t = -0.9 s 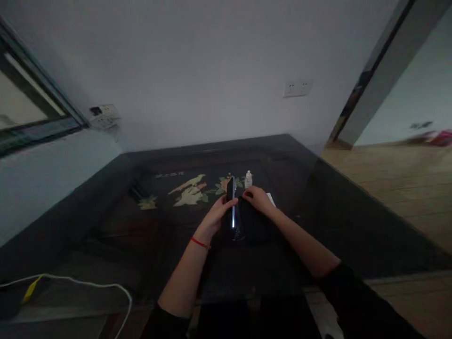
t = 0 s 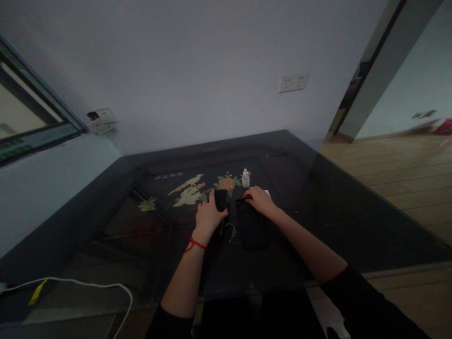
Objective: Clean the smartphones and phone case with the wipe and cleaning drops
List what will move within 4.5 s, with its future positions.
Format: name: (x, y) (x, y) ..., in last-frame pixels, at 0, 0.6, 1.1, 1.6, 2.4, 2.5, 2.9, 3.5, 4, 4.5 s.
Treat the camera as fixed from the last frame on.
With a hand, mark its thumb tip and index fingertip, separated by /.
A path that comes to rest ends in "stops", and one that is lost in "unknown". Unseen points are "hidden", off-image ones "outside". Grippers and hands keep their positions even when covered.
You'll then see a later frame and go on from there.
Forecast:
left hand: (226, 209)/(212, 190) (225, 209)/(214, 188) (234, 196)/(222, 183) (248, 183)/(243, 180) stops
right hand: (246, 200)/(244, 200) (257, 186)/(255, 187) (241, 175)/(244, 171) (244, 174)/(244, 173) (242, 175)/(244, 171) (244, 175)/(242, 173) (243, 173)/(243, 172) (244, 172)/(239, 170) (242, 174)/(239, 170) (243, 170)/(242, 167)

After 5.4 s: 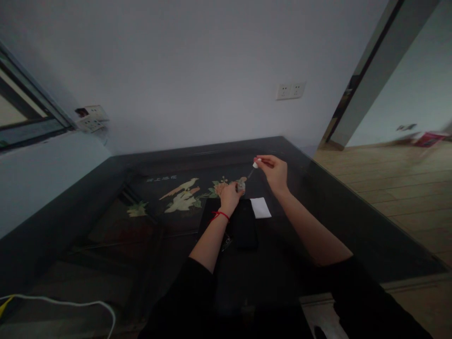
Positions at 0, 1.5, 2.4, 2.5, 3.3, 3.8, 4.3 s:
white wipe: (261, 207) (261, 207) (261, 207) (261, 207) (261, 207) (258, 207) (267, 189)
white dropper cap: (256, 164) (243, 167) (240, 179) stops
left hand: (243, 191)/(240, 187) (242, 192)/(240, 188) (242, 191)/(239, 188) (242, 191)/(239, 188) (229, 199)/(227, 198) (232, 220)/(228, 221) (232, 208)/(230, 203)
right hand: (256, 161)/(256, 158) (243, 163)/(243, 162) (238, 180)/(240, 178) (238, 179)/(241, 178) (259, 198)/(260, 201) (258, 211)/(263, 206) (265, 194)/(266, 186)

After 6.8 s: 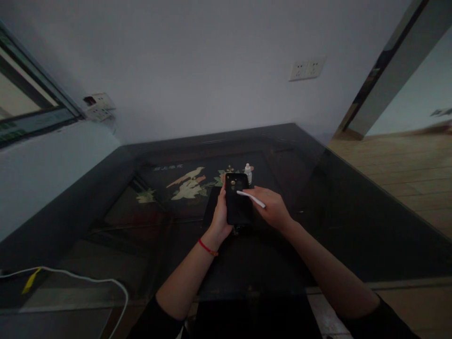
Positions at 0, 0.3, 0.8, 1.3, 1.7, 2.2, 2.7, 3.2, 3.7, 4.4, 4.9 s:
black phone case: (238, 200) (248, 207) (247, 201) (233, 193) (241, 198) (244, 199) (239, 199) (238, 198) (236, 196) (240, 204) (234, 192)
white wipe: (251, 198) (252, 194) (244, 198) (250, 209) (243, 201) (253, 192) (254, 195) (249, 200) (250, 213) (256, 202) (245, 213)
left hand: (228, 189)/(230, 181) (238, 197)/(240, 186) (237, 195)/(235, 185) (223, 190)/(219, 181) (231, 194)/(228, 184) (235, 194)/(230, 183) (232, 193)/(229, 182) (230, 192)/(227, 180) (228, 192)/(226, 179) (236, 195)/(238, 183) (226, 189)/(222, 177)
right hand: (252, 200)/(241, 193) (254, 194)/(245, 188) (246, 201)/(235, 196) (249, 209)/(242, 209) (247, 206)/(235, 203) (256, 193)/(246, 188) (254, 196)/(246, 193) (253, 204)/(245, 203) (250, 212)/(243, 213) (257, 203)/(250, 203) (244, 215)/(238, 215)

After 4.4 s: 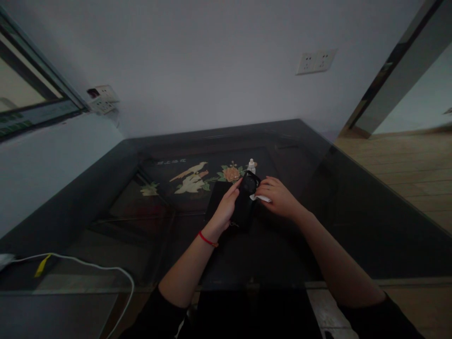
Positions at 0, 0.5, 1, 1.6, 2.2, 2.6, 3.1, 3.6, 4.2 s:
black phone case: (244, 199) (238, 187) (248, 185) (260, 201) (252, 209) (250, 209) (248, 199) (252, 201) (249, 198)
white wipe: (260, 198) (249, 207) (253, 199) (279, 175) (259, 183) (258, 184) (261, 182) (264, 180) (256, 190)
left hand: (240, 189)/(243, 178) (231, 184)/(226, 172) (240, 189)/(236, 175) (247, 191)/(251, 181) (246, 192)/(250, 184) (247, 196)/(249, 187) (239, 189)/(241, 179) (244, 192)/(245, 181) (240, 190)/(241, 179)
right hand: (261, 199)/(254, 199) (247, 210)/(241, 209) (249, 195)/(247, 193) (283, 172)/(278, 167) (266, 185)/(254, 181) (262, 189)/(250, 188) (266, 187)/(255, 182) (267, 181)/(259, 176) (258, 190)/(252, 189)

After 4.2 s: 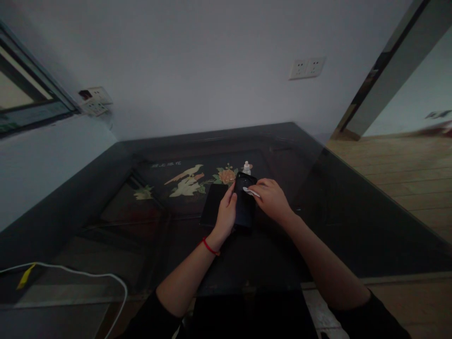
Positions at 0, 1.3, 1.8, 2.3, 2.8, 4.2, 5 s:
black phone case: (244, 201) (243, 200) (245, 199) (245, 197) (236, 191) (238, 190) (249, 209)
white wipe: (251, 192) (252, 190) (247, 189) (264, 175) (252, 187) (229, 208) (244, 190)
left hand: (235, 193)/(236, 182) (235, 192)/(237, 181) (233, 190)/(235, 181) (239, 194)/(237, 184) (231, 194)/(232, 185) (220, 189)/(231, 182) (236, 191)/(246, 190)
right hand: (253, 193)/(247, 192) (256, 191)/(245, 186) (253, 195)/(240, 189) (268, 181)/(258, 169) (256, 197)/(243, 185) (238, 218)/(222, 217) (248, 197)/(235, 193)

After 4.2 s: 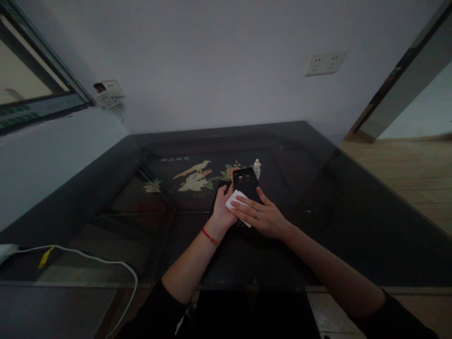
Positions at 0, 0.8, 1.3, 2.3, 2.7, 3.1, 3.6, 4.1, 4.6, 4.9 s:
black phone case: (246, 188) (257, 208) (264, 209) (250, 193) (253, 201) (257, 206) (252, 205) (244, 191) (260, 202) (255, 203)
white wipe: (238, 205) (254, 188) (273, 178) (269, 181) (288, 173) (261, 181) (251, 186) (262, 185) (271, 174) (255, 180)
left hand: (229, 186)/(240, 179) (245, 188)/(255, 188) (255, 196)/(261, 197) (255, 192)/(252, 183) (244, 189)/(264, 192) (251, 194)/(263, 196) (246, 191)/(255, 191) (232, 184)/(247, 180) (249, 193)/(266, 194) (244, 191)/(255, 191)
right hand: (246, 216)/(231, 214) (257, 195)/(244, 191) (275, 180)/(265, 178) (271, 180)/(264, 174) (289, 173)/(285, 165) (267, 188)/(254, 177) (256, 197)/(242, 186) (264, 194)/(253, 187) (274, 183)/(267, 166) (261, 194)/(249, 181)

